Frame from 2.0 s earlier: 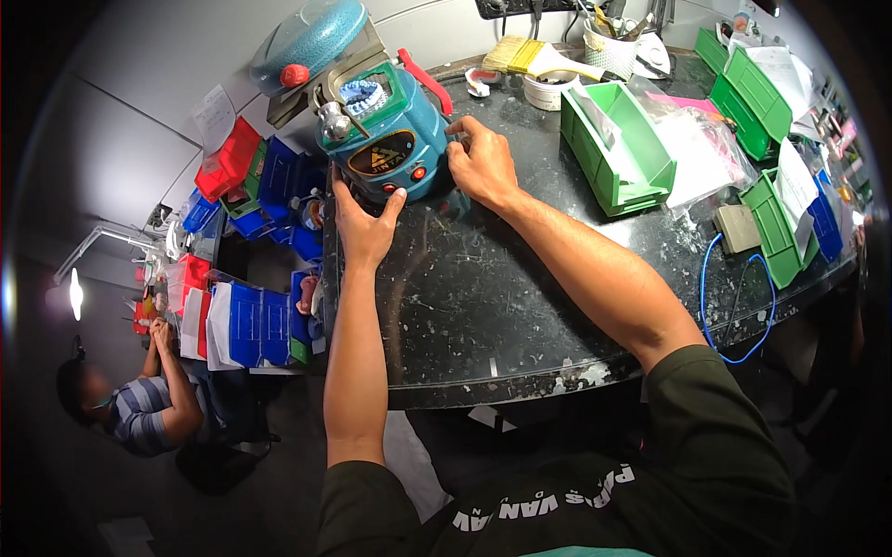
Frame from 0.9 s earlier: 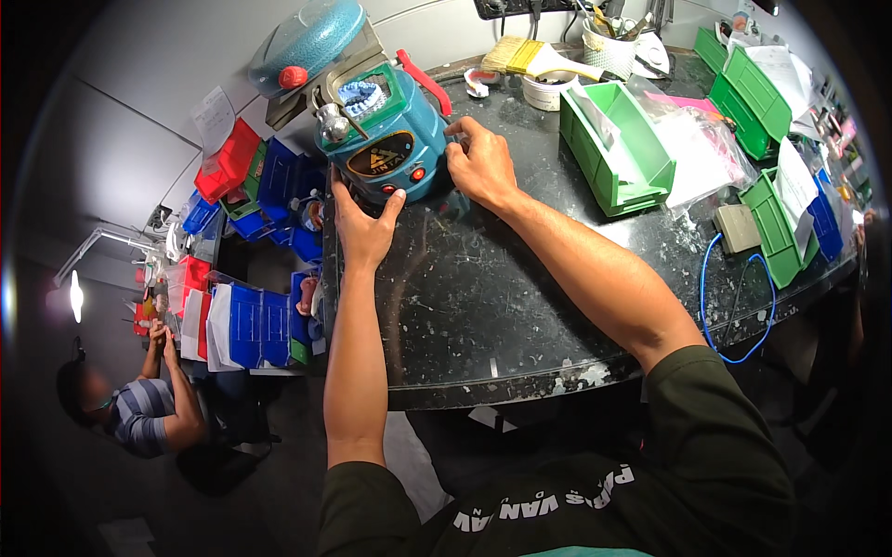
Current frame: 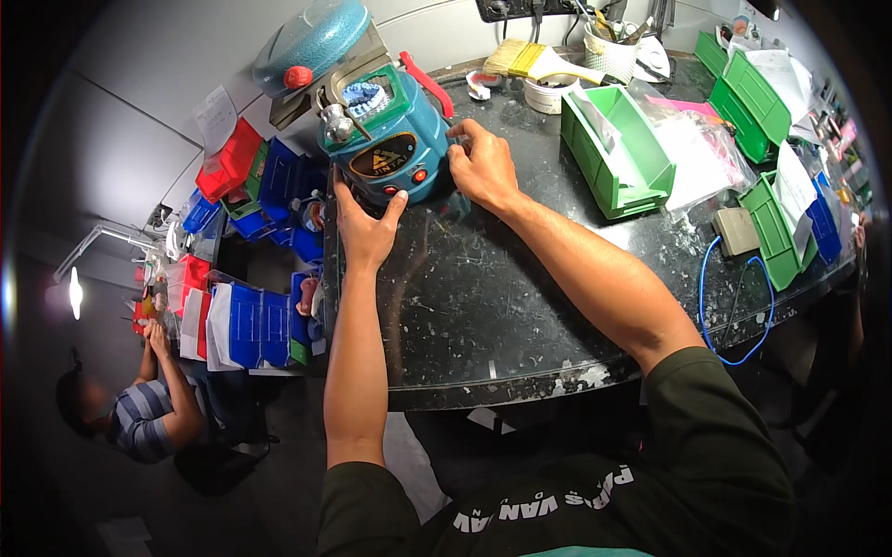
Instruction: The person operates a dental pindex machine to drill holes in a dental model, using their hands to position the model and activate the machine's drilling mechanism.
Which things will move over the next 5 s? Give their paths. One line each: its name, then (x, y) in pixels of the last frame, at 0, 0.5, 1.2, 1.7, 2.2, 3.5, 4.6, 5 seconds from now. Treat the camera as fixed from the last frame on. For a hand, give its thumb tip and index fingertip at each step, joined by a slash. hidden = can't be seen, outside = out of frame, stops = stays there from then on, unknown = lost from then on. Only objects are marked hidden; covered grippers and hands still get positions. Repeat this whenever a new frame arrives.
left hand: (402, 196)/(344, 162) (409, 191)/(341, 161) (420, 181)/(347, 156) stops
right hand: (453, 148)/(452, 137) (463, 143)/(459, 131) (474, 137)/(469, 124) stops

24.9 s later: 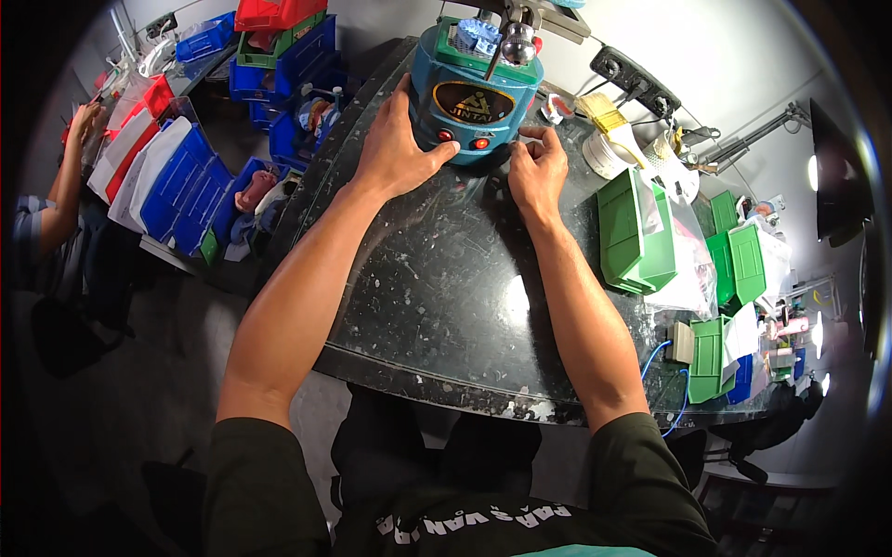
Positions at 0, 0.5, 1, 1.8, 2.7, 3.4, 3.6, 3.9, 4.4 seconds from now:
teal heater hood with red knob: (564, 3) (564, 3) (564, 3) (564, 3) (564, 3) (564, 3) (564, 3) (564, 3) outside
right hand: (515, 145)/(520, 136) (517, 145)/(521, 137) (518, 146)/(523, 136) (521, 145)/(525, 135) (521, 144)/(526, 135) (527, 143)/(531, 134) (532, 145)/(536, 135) (602, 121)/(601, 111) outside

